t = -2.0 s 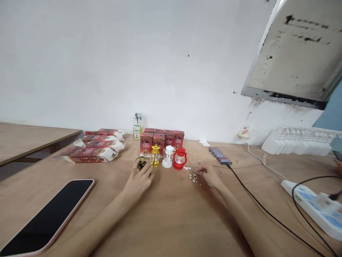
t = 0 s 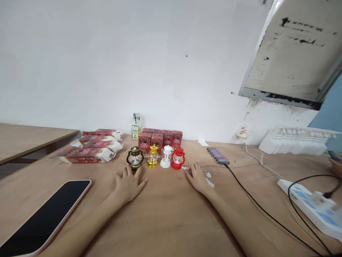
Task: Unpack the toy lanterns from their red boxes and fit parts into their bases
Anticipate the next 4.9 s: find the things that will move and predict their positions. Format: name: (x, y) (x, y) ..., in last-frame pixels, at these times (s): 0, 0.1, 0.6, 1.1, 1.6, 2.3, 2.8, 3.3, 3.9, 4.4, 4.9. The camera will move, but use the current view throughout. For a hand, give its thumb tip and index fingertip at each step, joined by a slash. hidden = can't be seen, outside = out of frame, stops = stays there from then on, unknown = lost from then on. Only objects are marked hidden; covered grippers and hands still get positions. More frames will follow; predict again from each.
red lantern box: (157, 143) (157, 143) (157, 143) (157, 143) (157, 142) (159, 138) (167, 171) (163, 175) stops
left hand: (146, 178)/(139, 169) (146, 178)/(142, 168) (147, 181)/(145, 173) (161, 196)/(162, 183) (177, 248)/(194, 232) (164, 185)/(147, 187) (147, 165)/(157, 171) (154, 169)/(156, 171) (152, 167)/(155, 170) (157, 172)/(157, 169) (159, 178)/(156, 168)
right hand: (188, 171)/(188, 172) (188, 171)/(188, 172) (188, 168)/(189, 171) (158, 136)/(159, 136) (152, 140)/(157, 135) (154, 135)/(159, 126) (183, 168)/(183, 155) (191, 165)/(186, 157) (181, 171)/(183, 179) (177, 176)/(178, 182) (178, 177)/(171, 168)

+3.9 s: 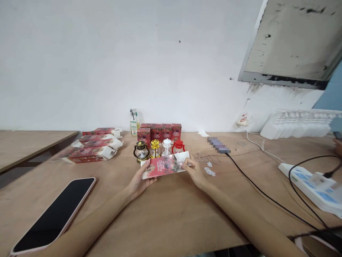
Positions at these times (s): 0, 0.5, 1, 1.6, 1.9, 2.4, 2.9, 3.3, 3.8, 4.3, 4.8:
red lantern box: (162, 166) (164, 169) (164, 168) (161, 163) (154, 156) (155, 159) (162, 161) (166, 172) (173, 172) (176, 170) (189, 157)
black toy lantern: hidden hidden hidden (181, 161) (181, 162) (181, 164) (172, 174) stops
left hand: (152, 161)/(156, 163) (157, 166)/(157, 163) (160, 171)/(156, 161) (155, 165)/(151, 157) (145, 156)/(143, 151) (145, 160)/(164, 167) (155, 165)/(168, 172) (158, 167)/(168, 177) (157, 165)/(165, 172) (156, 165)/(152, 182) (166, 181)/(167, 165)
right hand: (181, 163)/(183, 170) (178, 168)/(179, 174) (178, 168)/(172, 161) (185, 156)/(182, 161) unknown

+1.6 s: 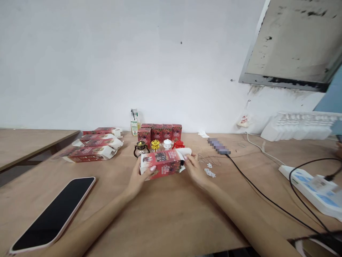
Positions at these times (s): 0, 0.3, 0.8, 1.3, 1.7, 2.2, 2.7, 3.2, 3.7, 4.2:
red lantern box: (161, 163) (154, 156) (155, 160) (161, 162) (165, 173) (172, 172) (175, 170) (189, 158) (186, 159) (180, 159)
black toy lantern: (181, 162) (181, 163) (181, 164) (172, 175) stops
left hand: (155, 165)/(151, 158) (145, 156)/(143, 152) (145, 160)/(164, 168) (155, 165)/(168, 173) (158, 167)/(168, 177) (157, 166)/(165, 172) (156, 165)/(151, 183) (166, 182)/(167, 165) (167, 190)/(169, 168) (163, 196)/(171, 193)

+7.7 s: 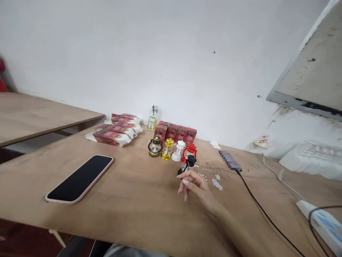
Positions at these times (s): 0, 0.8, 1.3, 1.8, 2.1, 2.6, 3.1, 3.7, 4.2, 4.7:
black toy lantern: (187, 166) (187, 165) (178, 170) (175, 167) (176, 167) (173, 169) (173, 168) (172, 167) (171, 166) (171, 171)
right hand: (183, 179)/(178, 178) (185, 169)/(194, 151) (182, 175)/(187, 161) (193, 167)/(191, 176) (184, 177)/(183, 181) (190, 169)/(189, 178) (194, 165)/(192, 174) (233, 163)/(230, 164) (232, 174)/(229, 173) (209, 164)/(208, 162)

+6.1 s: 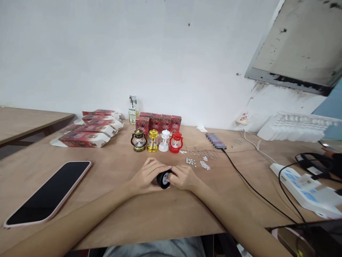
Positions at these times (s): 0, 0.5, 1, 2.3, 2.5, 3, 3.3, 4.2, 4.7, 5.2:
left hand: (167, 183)/(171, 168) (166, 180)/(170, 167) (166, 179)/(168, 163) (166, 178)/(167, 164) stops
right hand: (166, 179)/(171, 177) (172, 172)/(173, 176) (188, 149)/(189, 153) (170, 176)/(169, 165) (168, 179)/(167, 168) (168, 178)/(165, 167) (168, 178)/(165, 168) (171, 174)/(165, 169) (167, 176)/(164, 167) (166, 178)/(163, 168)

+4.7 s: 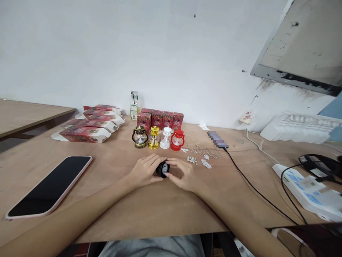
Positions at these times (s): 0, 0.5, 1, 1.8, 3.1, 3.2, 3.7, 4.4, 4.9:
left hand: (165, 173)/(166, 161) (165, 174)/(167, 162) (166, 174)/(167, 162) (166, 175)/(167, 162) (165, 171)/(169, 151) (165, 170)/(167, 152) (162, 172)/(169, 157) (164, 175)/(169, 164) (166, 175)/(169, 165)
right hand: (168, 174)/(165, 164) (167, 175)/(164, 165) (167, 175)/(164, 165) (167, 175)/(164, 165) (168, 168)/(169, 162) (168, 165)/(170, 161) (161, 180)/(167, 163) stops

